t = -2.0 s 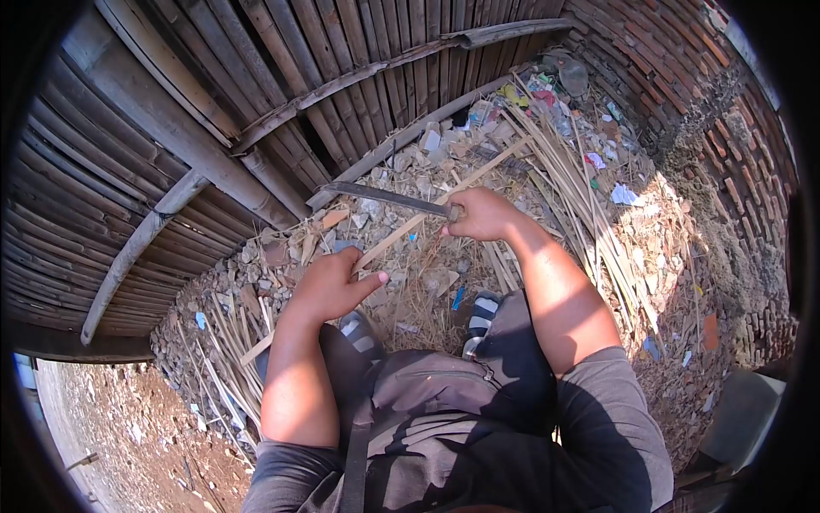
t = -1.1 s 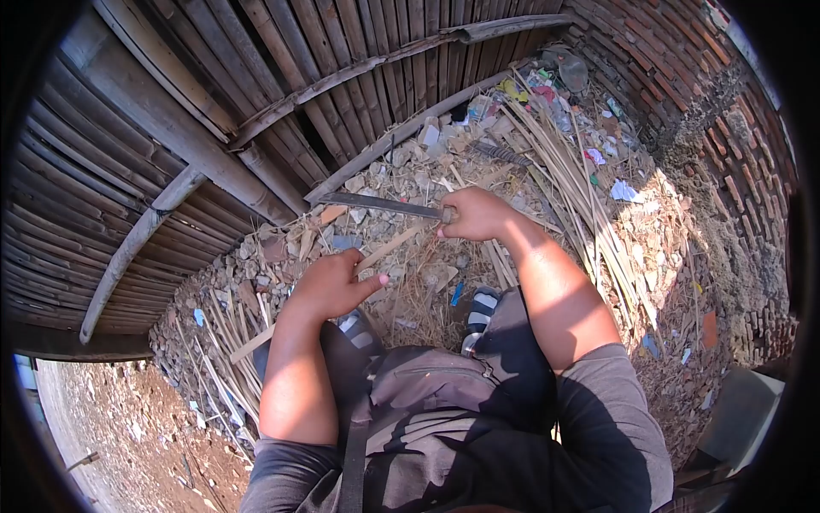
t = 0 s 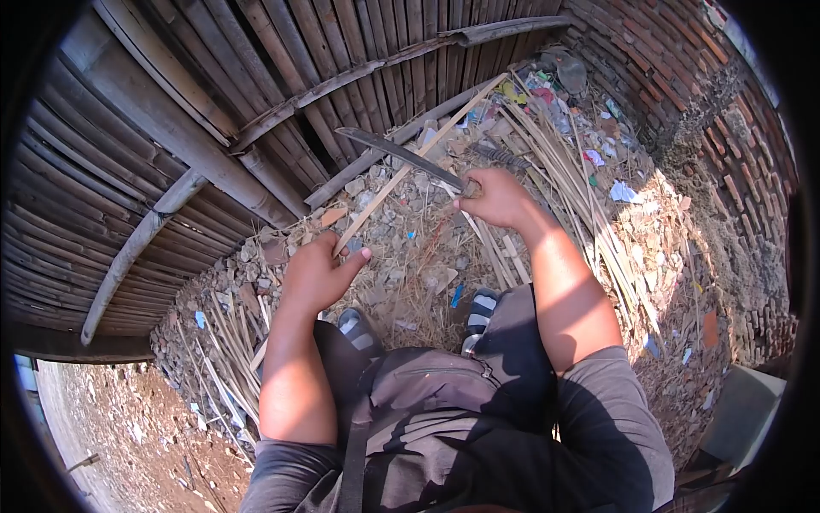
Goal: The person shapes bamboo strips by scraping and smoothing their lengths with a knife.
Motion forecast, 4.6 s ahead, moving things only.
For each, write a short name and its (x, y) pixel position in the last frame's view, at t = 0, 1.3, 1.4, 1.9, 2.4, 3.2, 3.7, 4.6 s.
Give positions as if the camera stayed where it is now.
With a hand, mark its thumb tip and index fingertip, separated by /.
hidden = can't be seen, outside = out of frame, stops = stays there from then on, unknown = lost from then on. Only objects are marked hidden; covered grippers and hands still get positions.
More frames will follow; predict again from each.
dark steel machete: (418, 162) (389, 169) (396, 166) (414, 144) (397, 165) (398, 161) (403, 154) (394, 170)
long pale bamboo strip: (382, 195) (407, 161) (410, 157) (401, 172) (394, 183) (390, 179) (386, 174) (381, 189)
left hand: (368, 254)/(337, 258) (366, 240)/(340, 235) (368, 240)/(342, 235) (366, 244)/(344, 240) (363, 247)/(347, 239) (357, 248)/(343, 239) (356, 248)/(341, 239) (365, 253)/(347, 241)

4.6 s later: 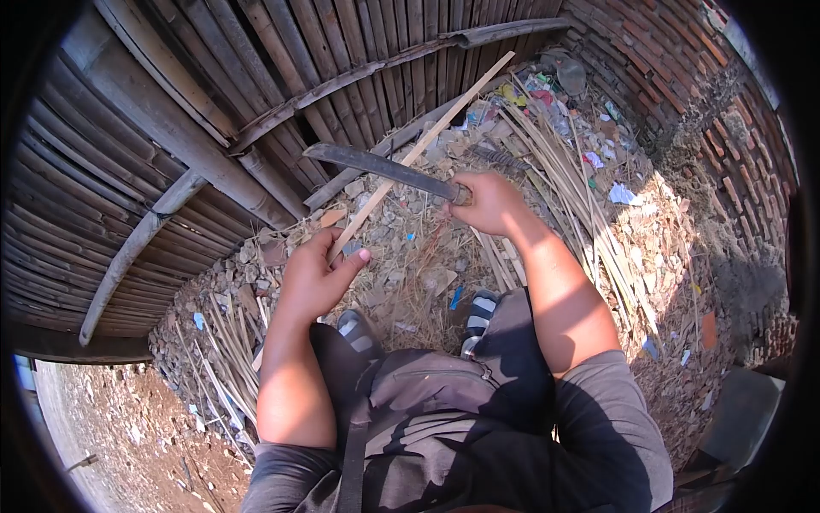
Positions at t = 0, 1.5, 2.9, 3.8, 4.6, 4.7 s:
dark steel machete: (395, 172) (403, 169) (396, 192) (392, 204) (406, 178) (426, 154)
long pale bamboo strip: (382, 191) (398, 201) (391, 215) (390, 226) (401, 203) (396, 196)
left hand: (365, 256)/(348, 243) (377, 260)/(359, 243) (387, 267)/(362, 242) (388, 272)/(365, 246) (383, 263)/(361, 242) (379, 261)/(358, 241)
right hand: (449, 208)/(452, 186) (450, 210)/(455, 191) (445, 227)/(450, 205) (440, 234)/(444, 212) (457, 213)/(462, 191) (467, 203)/(472, 183)

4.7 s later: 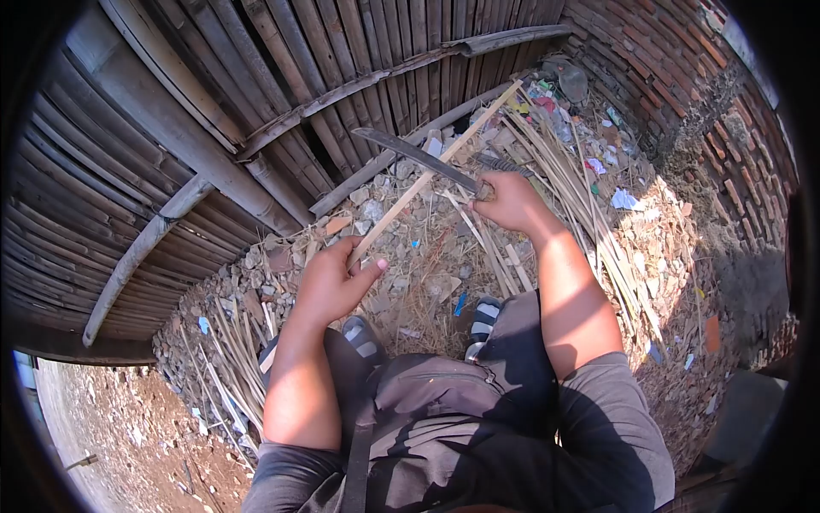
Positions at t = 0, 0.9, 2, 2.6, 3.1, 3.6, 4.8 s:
dark steel machete: (430, 162) (446, 138) (441, 142) (415, 164) (384, 211) (443, 143) (411, 185)
long pale bamboo strip: (401, 203) (398, 193) (398, 200) (399, 202) (410, 205) (397, 207) (403, 227)
left hand: (384, 266)/(363, 247) (373, 261)/(350, 256) (373, 264)/(351, 256) (377, 264)/(355, 255) (383, 266)/(358, 260) (378, 263)/(354, 258) (387, 272)/(360, 269)
right hand: (471, 210)/(475, 190) (466, 199)/(474, 184) (467, 200)/(474, 181) (455, 213)/(460, 190) (440, 238)/(443, 219) (470, 201)/(476, 186) (454, 223)/(463, 206)

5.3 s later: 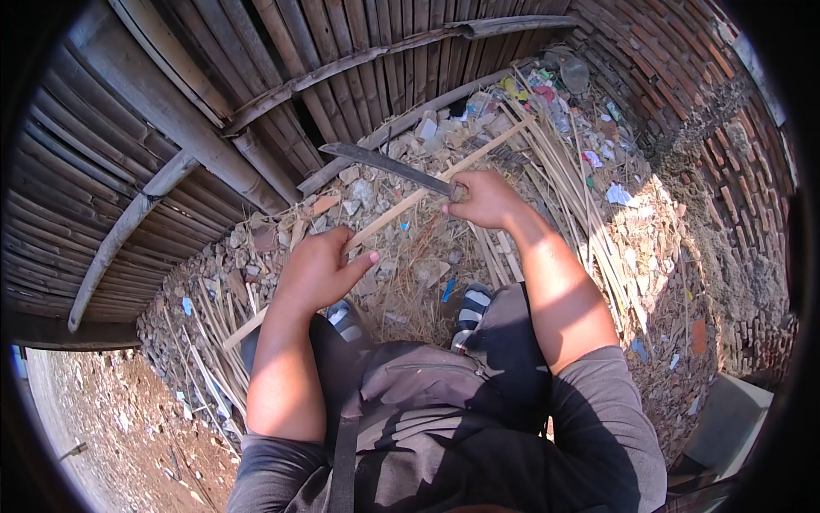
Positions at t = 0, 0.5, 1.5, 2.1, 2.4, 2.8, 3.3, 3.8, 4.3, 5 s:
dark steel machete: (402, 169) (400, 177) (402, 172) (393, 182) (427, 138) (436, 130) (397, 165) (373, 201) (413, 145) (411, 151)
long pale bamboo strip: (392, 213) (388, 217) (386, 220) (387, 211) (387, 196) (384, 194) (388, 192) (389, 193) stops
left hand: (376, 260)/(351, 248) (376, 261)/(350, 248) (373, 261)/(348, 247) (373, 253)/(349, 242) (365, 248)/(343, 234) stops
right hand: (446, 211)/(453, 191) (444, 215)/(448, 194) (443, 215)/(447, 194) (452, 222)/(458, 197) (467, 193)/(473, 174) (463, 189)/(470, 172) (448, 208)/(453, 187) (436, 228)/(438, 206) (457, 199)/(462, 179) (455, 200)/(462, 179)

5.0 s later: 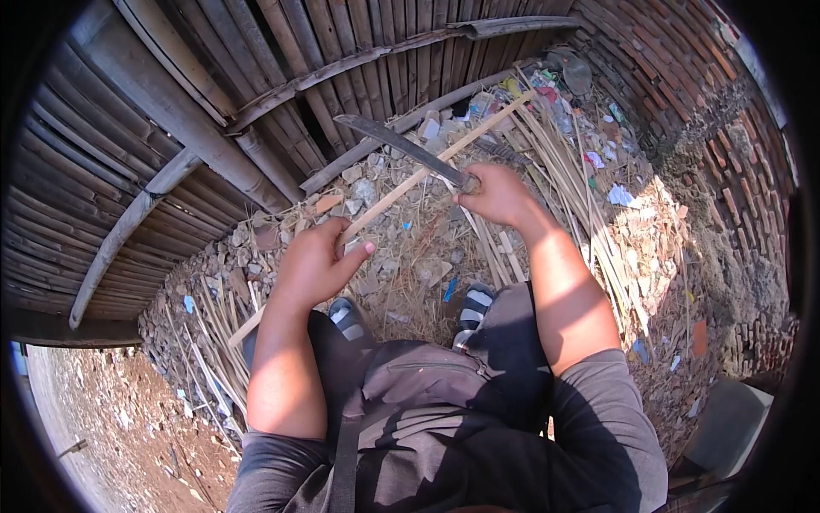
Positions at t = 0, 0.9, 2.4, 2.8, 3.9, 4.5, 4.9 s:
dark steel machete: (414, 150) (395, 179) (395, 183) (400, 175) (442, 118) (425, 135) (422, 138)
long pale bamboo strip: (391, 198) (391, 206) (388, 211) (390, 204) (392, 181) (399, 185) (397, 191)
right hand: (458, 199)/(465, 179) (447, 216)/(450, 194) (445, 220)/(450, 200) (447, 216)/(452, 192) (464, 182)/(471, 161) (460, 196)/(466, 173) (456, 192)/(463, 171)

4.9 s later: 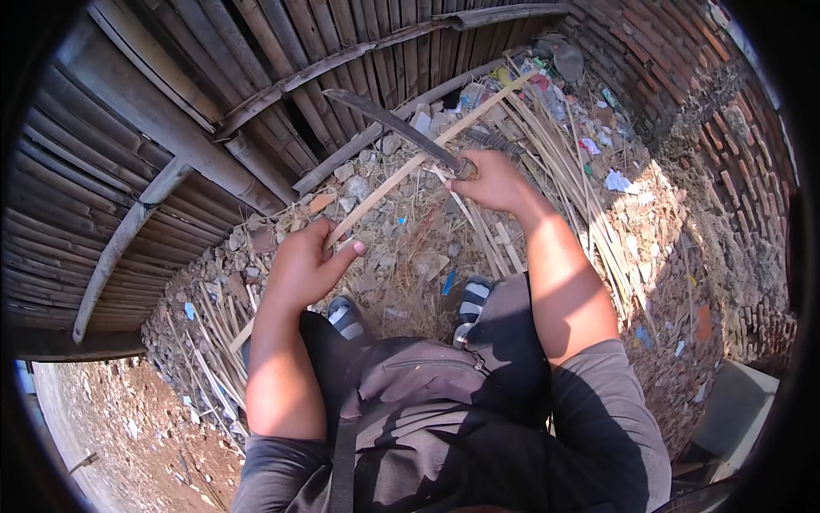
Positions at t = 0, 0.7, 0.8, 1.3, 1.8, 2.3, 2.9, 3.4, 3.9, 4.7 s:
dark steel machete: (409, 132) (422, 127) (407, 138) (406, 141) (368, 197) (383, 167) (395, 150) (422, 116) (394, 145) (419, 124)
right hand: (446, 185)/(452, 163) (455, 184)/(461, 162) (449, 192)/(453, 167) (450, 189)/(455, 170) (429, 221)/(430, 198) (436, 206)/(441, 182) (443, 195)/(449, 174) (451, 177)/(458, 160) (441, 195)/(443, 174) (452, 187)/(457, 165)

